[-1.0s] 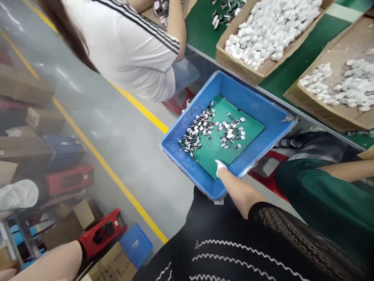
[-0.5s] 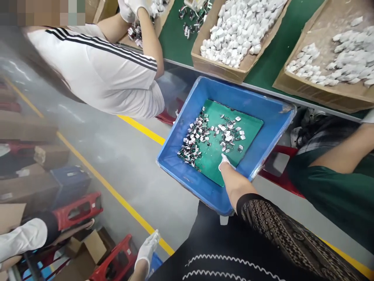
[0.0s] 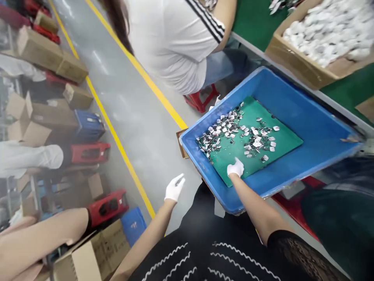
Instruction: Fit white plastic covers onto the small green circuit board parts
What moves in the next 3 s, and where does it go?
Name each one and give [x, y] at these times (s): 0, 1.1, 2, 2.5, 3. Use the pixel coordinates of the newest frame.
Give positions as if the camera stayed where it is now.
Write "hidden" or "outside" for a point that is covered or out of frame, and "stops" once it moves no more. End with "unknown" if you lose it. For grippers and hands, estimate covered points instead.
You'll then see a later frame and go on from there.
pile of small circuit board parts: [235, 134] [237, 134] [233, 129] [228, 130] [228, 130]

